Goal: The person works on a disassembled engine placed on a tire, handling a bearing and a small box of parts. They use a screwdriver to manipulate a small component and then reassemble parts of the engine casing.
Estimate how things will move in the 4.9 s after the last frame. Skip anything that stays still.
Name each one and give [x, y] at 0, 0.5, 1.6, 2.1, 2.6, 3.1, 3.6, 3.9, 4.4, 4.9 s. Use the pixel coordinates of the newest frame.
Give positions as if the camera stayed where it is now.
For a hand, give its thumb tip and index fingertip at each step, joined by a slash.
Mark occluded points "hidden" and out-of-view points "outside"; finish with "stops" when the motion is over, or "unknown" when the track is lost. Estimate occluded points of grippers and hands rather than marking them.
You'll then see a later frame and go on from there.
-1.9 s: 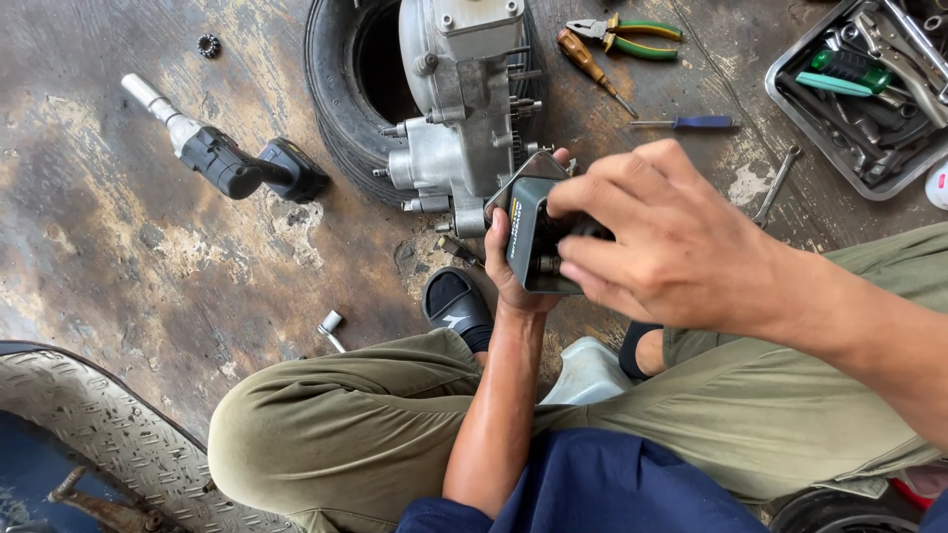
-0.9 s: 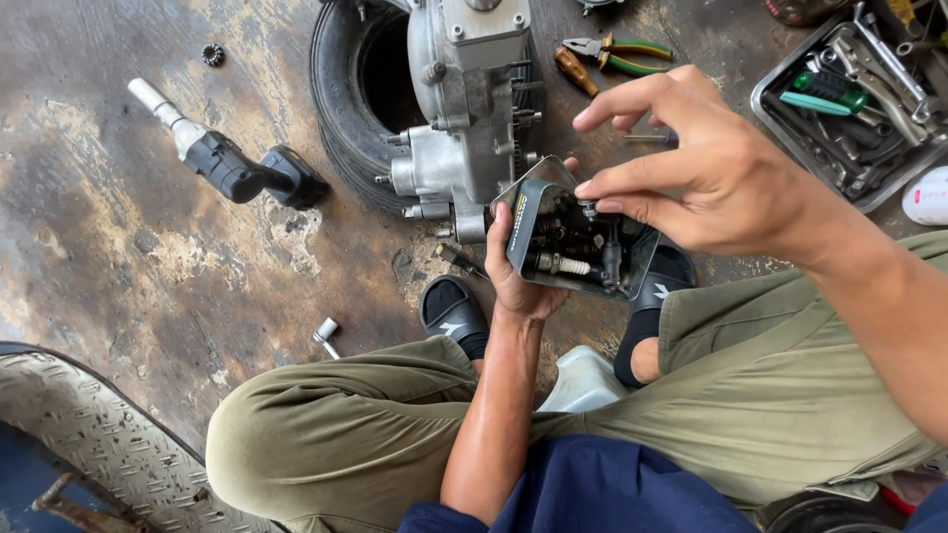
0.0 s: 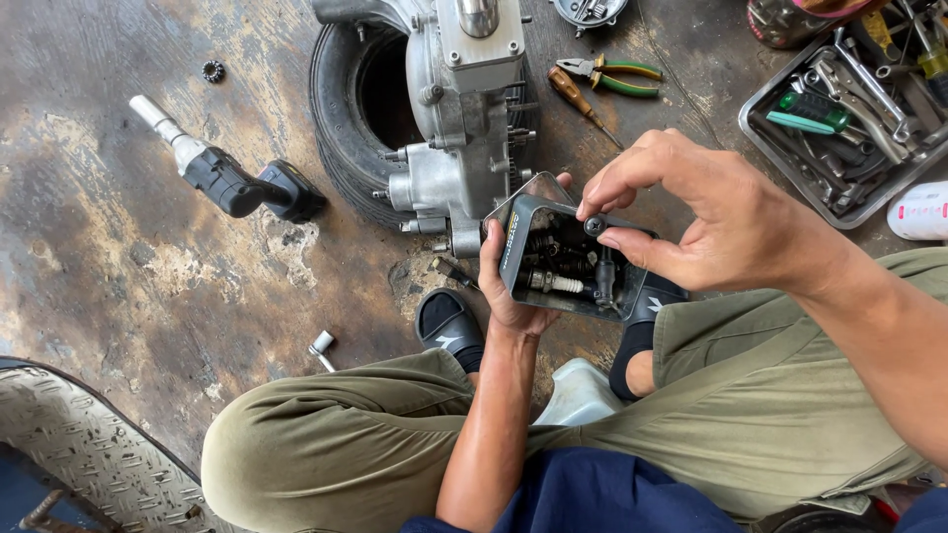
small dark tin parts box: [570, 256] [632, 226] [717, 173] [686, 181] [680, 186] [687, 192] [717, 180] stops
small metal screw fitting: [594, 227] [660, 189] hidden [707, 183] [704, 178] [694, 177] [715, 182] [717, 181] [753, 167] [770, 151]
left hand: [491, 221]/[561, 180] [541, 189]/[608, 163] [713, 184]/[637, 170] [681, 196]/[620, 178] [670, 218]/[618, 182] [658, 228]/[630, 179] [717, 191]/[721, 184] [717, 191]/[717, 180] [756, 175]/[755, 168] [769, 149]/[768, 156]
right hand: [618, 241]/[604, 202] [655, 208]/[651, 191] [677, 206]/[668, 202] [709, 186]/[706, 181] [702, 185]/[701, 177] [692, 183]/[689, 175] [719, 177]/[712, 181] [724, 178]/[718, 183] [783, 159]/[800, 186] [787, 160]/[797, 177]

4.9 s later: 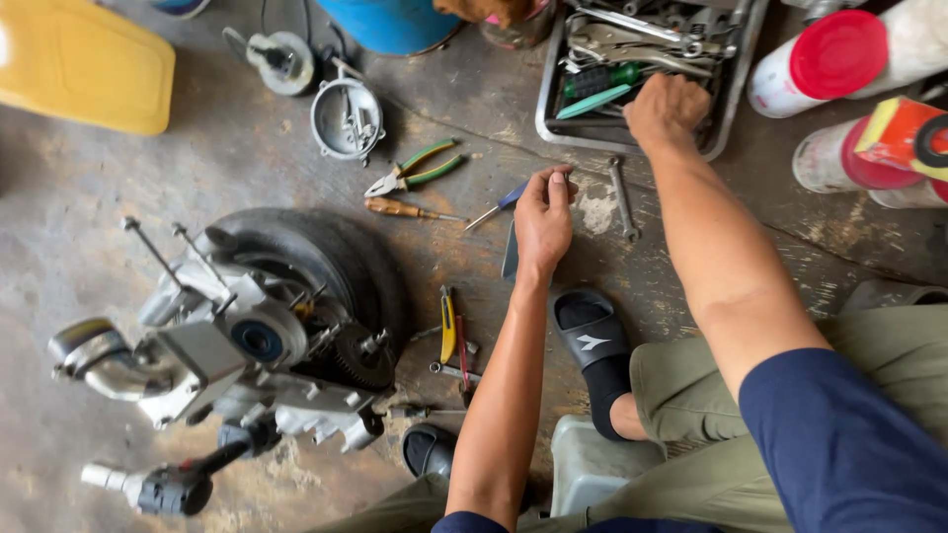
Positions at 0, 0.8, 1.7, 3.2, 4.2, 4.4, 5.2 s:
small metal screw fitting: [564, 173] hidden [331, 449] [353, 436] [369, 420] stops
stubby clear-and-red screwdriver: hidden [592, 119] [394, 397] [395, 409] [418, 384] [427, 381] [399, 399]
left hand: [558, 178]/[570, 174] [495, 241]/[503, 230] [349, 482]/[323, 463] [358, 441]/[350, 435] [374, 427]/[365, 420] stops
right hand: [635, 101]/[654, 112] [589, 92]/[580, 137] [391, 419]/[371, 393] [393, 427]/[361, 395] [421, 399]/[392, 366] [435, 394]/[409, 369] [392, 379]/[381, 369]

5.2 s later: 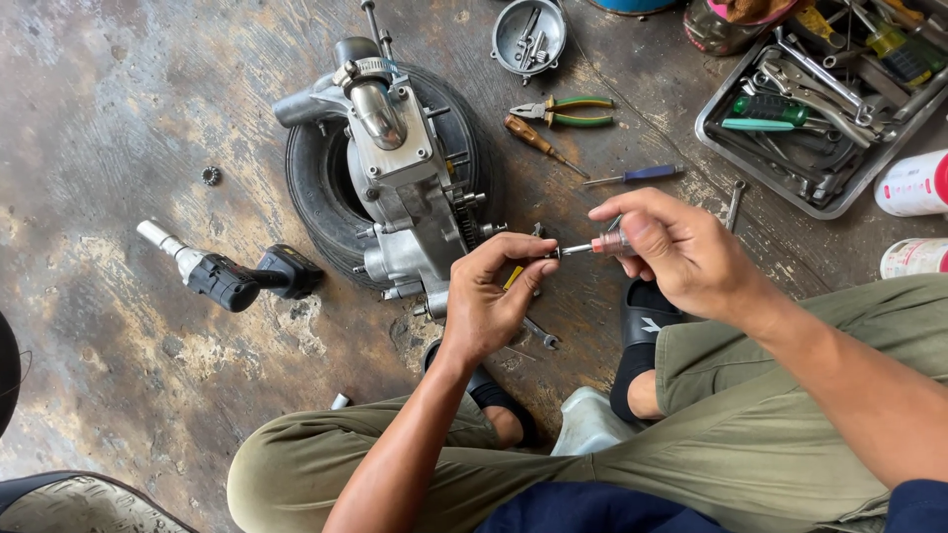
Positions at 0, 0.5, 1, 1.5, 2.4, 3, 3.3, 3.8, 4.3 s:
stubby clear-and-red screwdriver: [610, 243] [618, 243] [619, 243] [617, 247] [617, 238] [618, 245] [623, 247] [608, 257] [591, 258]
right hand: [630, 215]/[598, 212] [618, 240]/[606, 208] [620, 241]/[612, 201] [629, 215]/[606, 214] [644, 200]/[609, 205] [635, 213]/[604, 210] [615, 258]/[594, 216] [605, 273]/[588, 251] [591, 260]/[586, 255]

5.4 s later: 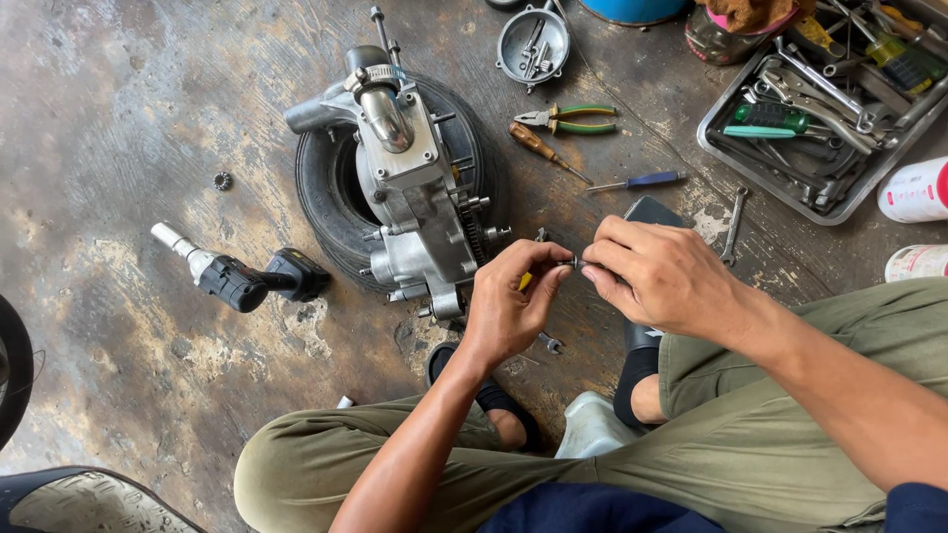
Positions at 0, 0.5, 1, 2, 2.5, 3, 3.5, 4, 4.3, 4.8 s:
small metal screw fitting: [576, 262] [574, 266] [571, 262] [572, 257] [596, 234] [700, 151] [756, 119] hidden hidden hidden
stubby clear-and-red screwdriver: hidden hidden hidden [612, 247] [633, 236] [743, 172] [804, 145] [754, 156] [647, 164] [531, 176]
left hand: [565, 267]/[567, 256] [565, 269]/[567, 258] [565, 271]/[566, 258] [562, 264]/[567, 259] [537, 248]/[553, 274] [567, 227]/[563, 230] [558, 78]/[549, 83] [603, 208]/[589, 197] [360, 239]/[384, 242] [372, 234]/[387, 234]
right hand: [593, 264]/[601, 268] [591, 269]/[600, 270] [594, 266]/[603, 270] [581, 263]/[575, 248] [611, 246]/[599, 225] [711, 170]/[718, 143] [768, 144]/[775, 111] [726, 157]/[734, 126] [621, 177]/[612, 160] [517, 141]/[496, 134]

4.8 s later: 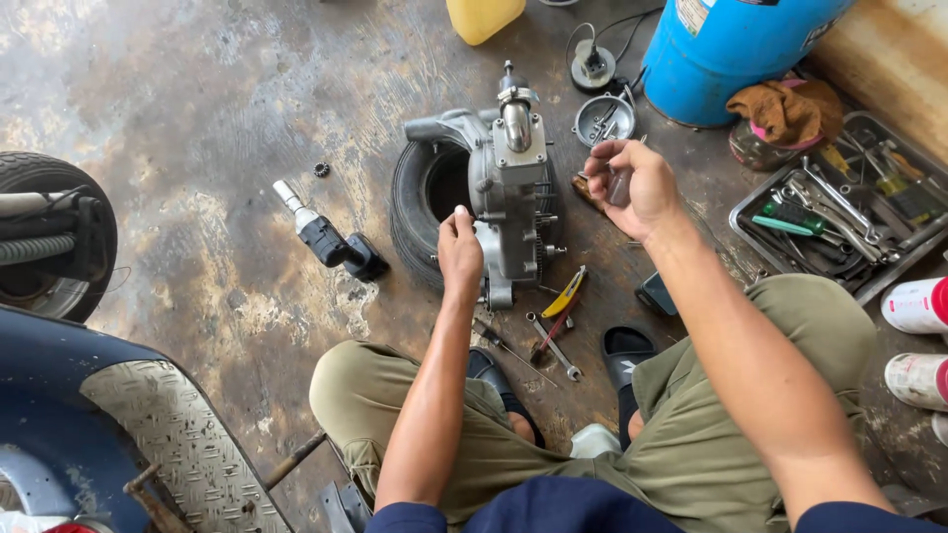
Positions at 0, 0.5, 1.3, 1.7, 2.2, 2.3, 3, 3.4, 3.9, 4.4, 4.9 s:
silver engine casing: [508, 192] [507, 197] [506, 189] [499, 162] [504, 142] [504, 140] [498, 137] [519, 155] [545, 144] [536, 144] [515, 142]
left hand: [462, 209]/[467, 217] [408, 239]/[428, 256] [474, 258]/[482, 292] [450, 220]/[457, 254] [460, 191]/[447, 222] [459, 190]/[447, 222] [433, 243]/[437, 219] [452, 211]/[449, 226] [458, 177]/[449, 190] [449, 179]/[438, 196] [436, 182]/[429, 201]
right hand: [615, 155]/[599, 147] [559, 133]/[563, 161] [539, 132]/[549, 161] [541, 124]/[547, 154] [544, 101]/[544, 126] [542, 100]/[547, 124] [539, 94]/[551, 120] [585, 118]/[583, 144] [597, 131]/[596, 156] [592, 135]/[592, 159] [548, 111]/[555, 139]

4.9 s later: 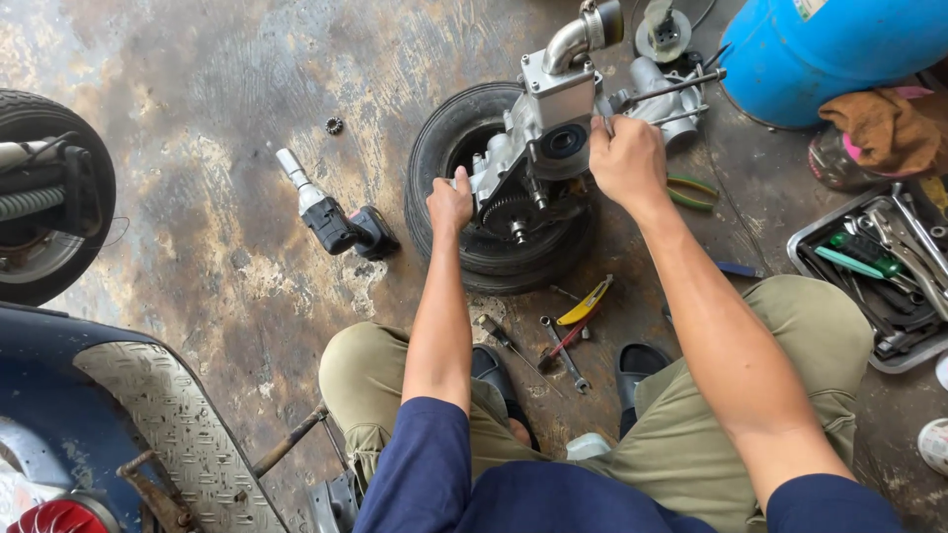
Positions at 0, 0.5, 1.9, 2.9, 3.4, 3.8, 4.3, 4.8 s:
silver engine casing: [554, 141] [551, 134] [553, 136] [555, 127] [548, 125] [546, 121] [558, 135] [559, 143]
left hand: [462, 169]/[451, 186] [461, 176]/[455, 191] [457, 190]/[444, 200] [456, 176]/[440, 181] [452, 176]/[443, 185] [452, 175]/[444, 185] [462, 184]/[444, 186] [460, 188]/[444, 185]
right hand: [600, 121]/[602, 151] [588, 103]/[587, 133] [599, 99]/[605, 133] [608, 113]/[619, 139] [587, 91]/[609, 127] [585, 78]/[598, 117] [609, 109]/[623, 141] [612, 132]/[619, 159]

